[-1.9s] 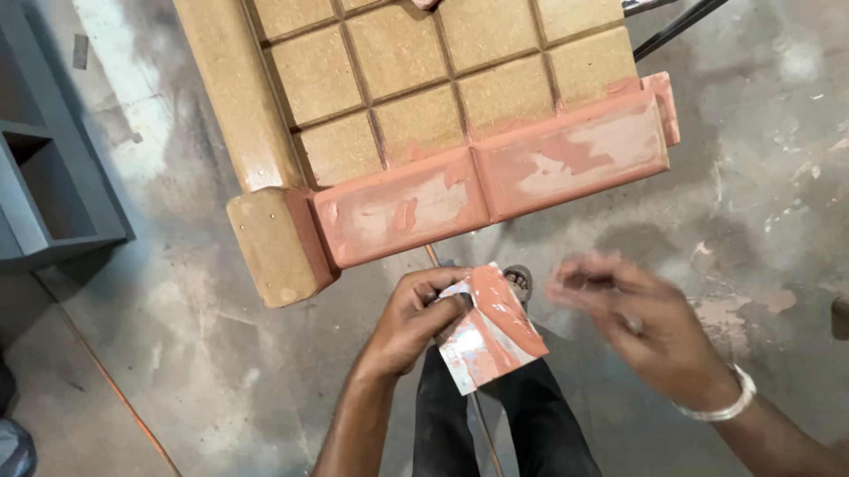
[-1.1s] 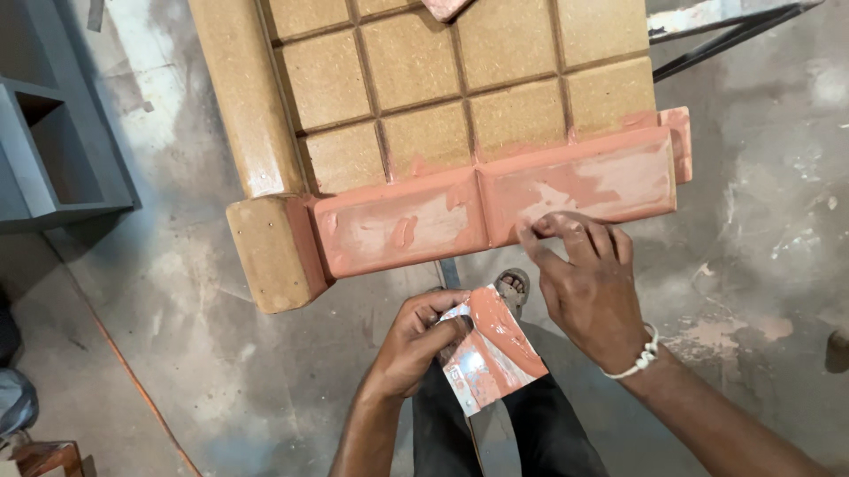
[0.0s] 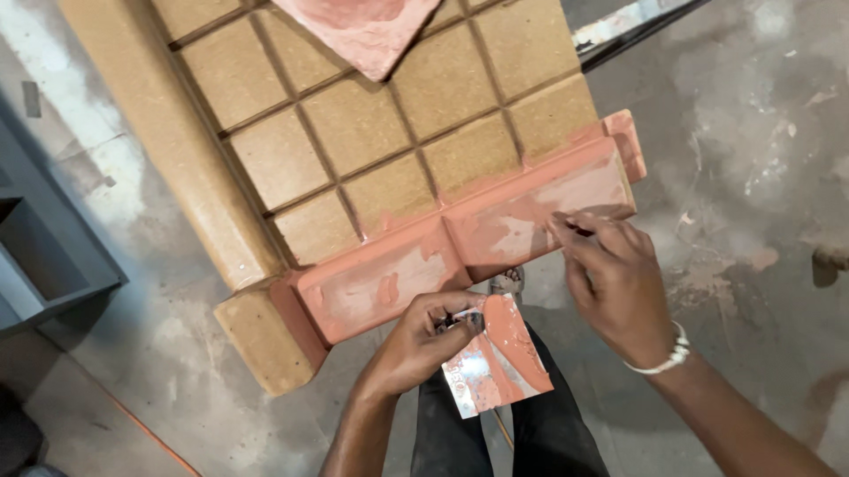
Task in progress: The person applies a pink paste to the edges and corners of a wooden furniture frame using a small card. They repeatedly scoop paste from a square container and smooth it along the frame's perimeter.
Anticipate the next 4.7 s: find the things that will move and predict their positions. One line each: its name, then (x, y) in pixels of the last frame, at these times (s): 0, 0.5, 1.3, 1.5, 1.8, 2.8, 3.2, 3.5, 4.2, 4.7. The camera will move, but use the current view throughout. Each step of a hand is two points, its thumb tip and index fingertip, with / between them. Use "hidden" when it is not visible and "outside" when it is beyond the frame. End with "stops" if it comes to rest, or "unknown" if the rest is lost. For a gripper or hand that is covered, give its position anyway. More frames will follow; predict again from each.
small square card smeared with pink paste: (495, 358) (506, 353) (541, 344) (540, 336) (536, 342) outside outside outside outside outside
left hand: (474, 324)/(491, 307) (490, 320)/(510, 306) (522, 309)/(550, 293) (521, 300)/(548, 284) (520, 309)/(543, 293) outside outside outside outside outside
right hand: (571, 259)/(554, 221) (570, 263)/(555, 211) (633, 307)/(569, 287) (646, 325)/(607, 304) (636, 247)/(636, 199) outside outside outside outside outside

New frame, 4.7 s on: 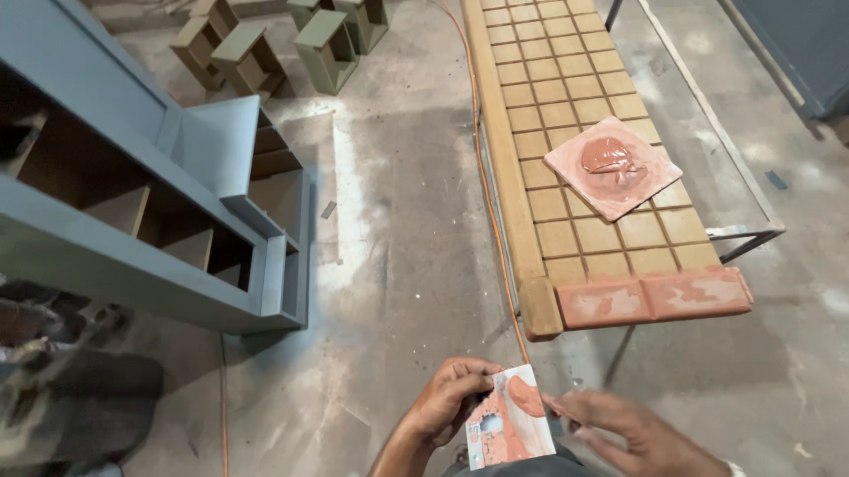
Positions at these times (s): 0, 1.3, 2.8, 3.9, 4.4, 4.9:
small square card smeared with pink paste: (509, 420) (505, 371) (482, 354) (477, 348) (476, 351) (469, 353)
left hand: (489, 383)/(510, 380) (504, 346)/(516, 349) (480, 331)/(493, 335) (480, 327)/(493, 332) (479, 332)/(490, 339) (474, 334)/(484, 340)
right hand: (582, 436)/(550, 394) (550, 364)/(568, 338) (545, 353)/(571, 322) (544, 348)/(572, 325) (537, 367)/(551, 339) (545, 361)/(570, 333)

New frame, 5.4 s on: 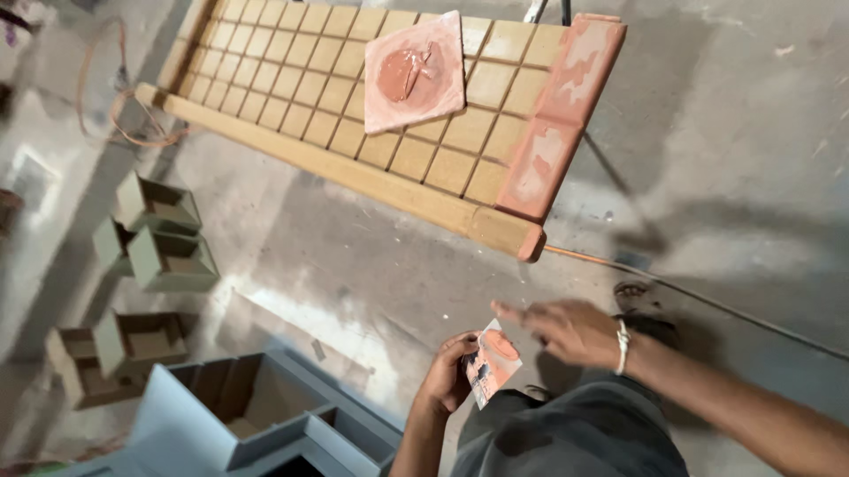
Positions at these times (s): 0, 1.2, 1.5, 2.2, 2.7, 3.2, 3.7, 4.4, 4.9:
small square card smeared with pink paste: (492, 363) (554, 344) (570, 329) (495, 301) (473, 293) (493, 310) (499, 308) (500, 310) (505, 286)
left hand: (475, 346)/(492, 337) (525, 331)/(532, 314) (527, 307)/(541, 295) (471, 303)/(474, 289) (454, 286)/(461, 278) (474, 307)/(478, 295) (480, 309)/(483, 296) (478, 303)/(482, 291) (488, 273)/(493, 261)
right hand: (546, 339)/(502, 304) (610, 325)/(546, 294) (603, 266)/(537, 263) (515, 218)/(497, 206) (467, 235)/(448, 220) (483, 249)/(459, 233) (477, 258)/(451, 255) (484, 238)/(462, 206) (498, 239)/(482, 232)

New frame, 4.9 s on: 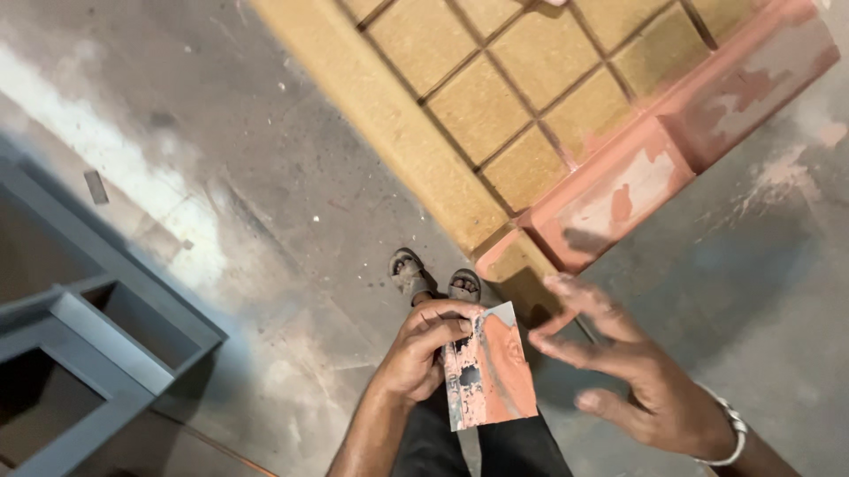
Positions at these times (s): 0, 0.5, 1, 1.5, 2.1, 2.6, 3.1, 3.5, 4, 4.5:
small square card smeared with pink paste: (488, 370) (460, 298) (444, 350) (436, 320) (469, 345) (443, 315) (441, 352) (431, 341) (437, 372) (454, 377)
left hand: (465, 330)/(480, 315) (431, 266)/(450, 256) (427, 298)/(446, 296) (416, 277)/(433, 273) (449, 298)/(469, 293) (417, 281)/(435, 274) (422, 302)/(440, 296) (406, 301)/(421, 289) (408, 339)/(423, 326) (420, 354)/(434, 336)
right hand: (574, 392)/(533, 336) (575, 288)/(560, 241) (507, 309)/(491, 248) (517, 283)/(527, 215) (557, 335)/(538, 293) (564, 277)/(554, 230) (511, 328)/(484, 280) (518, 282)/(540, 217) (504, 299)/(502, 238) (482, 300)/(465, 257)

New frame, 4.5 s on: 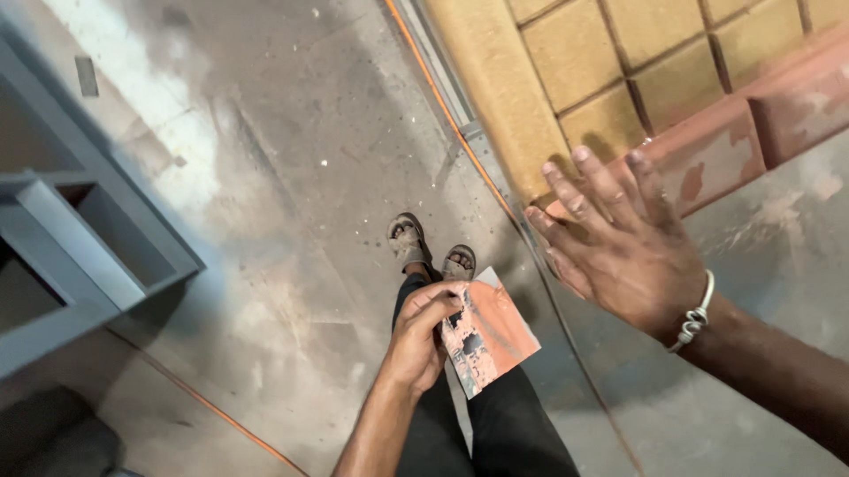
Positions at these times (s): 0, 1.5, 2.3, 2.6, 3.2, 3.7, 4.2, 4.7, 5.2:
small square card smeared with pink paste: (487, 333) (472, 329) (545, 337) (518, 310) (521, 335) (509, 344) (568, 371) (543, 348) (547, 357)
left hand: (454, 303)/(472, 288) (440, 305)/(454, 296) (509, 308)/(524, 296) (483, 297)/(490, 284) (484, 315)/(493, 301) (474, 326)/(484, 313) (537, 335)/(550, 320) (509, 320)/(520, 309) (513, 331)/(524, 318)
right hand: (546, 253)/(538, 206) (585, 234)/(510, 208) (585, 344)/(520, 301) (596, 341)/(537, 314) (593, 248)/(523, 230) (622, 234)/(552, 201) (639, 361)/(567, 345) (645, 154)/(571, 159) (631, 164)/(558, 163)

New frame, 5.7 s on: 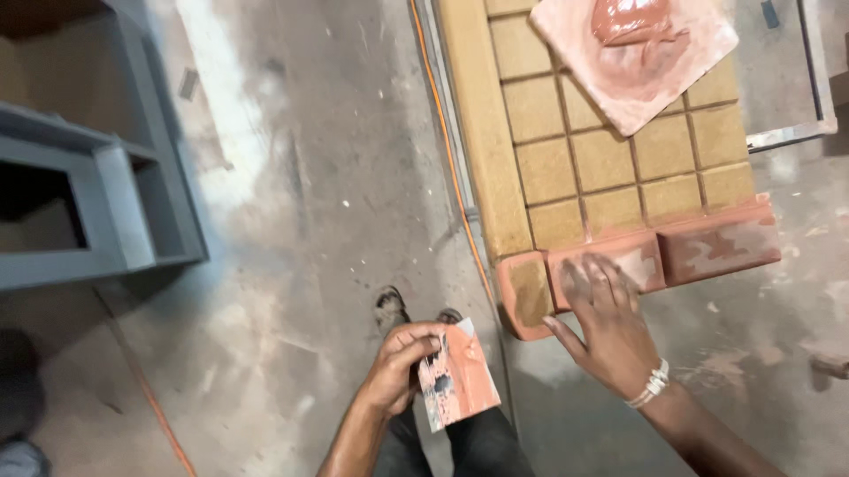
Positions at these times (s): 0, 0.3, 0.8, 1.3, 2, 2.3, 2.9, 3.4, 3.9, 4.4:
small square card smeared with pink paste: (456, 376) (436, 387) (430, 413) (350, 437) (423, 269) (450, 300) (495, 217) (401, 220) (464, 229) (466, 215)
left hand: (435, 342)/(451, 333) (416, 355)/(434, 346) (418, 359)/(448, 356) (358, 381)/(342, 386) (401, 232)/(421, 236) (437, 238)/(472, 243) (514, 157)/(550, 165) (454, 188)/(458, 210) (488, 195)/(485, 204) (503, 194)/(500, 202)
right hand: (552, 323)/(568, 271) (497, 301)/(521, 252) (536, 417)/(509, 359) (466, 400)/(415, 347) (443, 289)/(406, 270) (547, 402)/(541, 266) (615, 327)/(630, 205) (433, 310)/(506, 237) (456, 319)/(525, 317) (462, 293)/(518, 305)

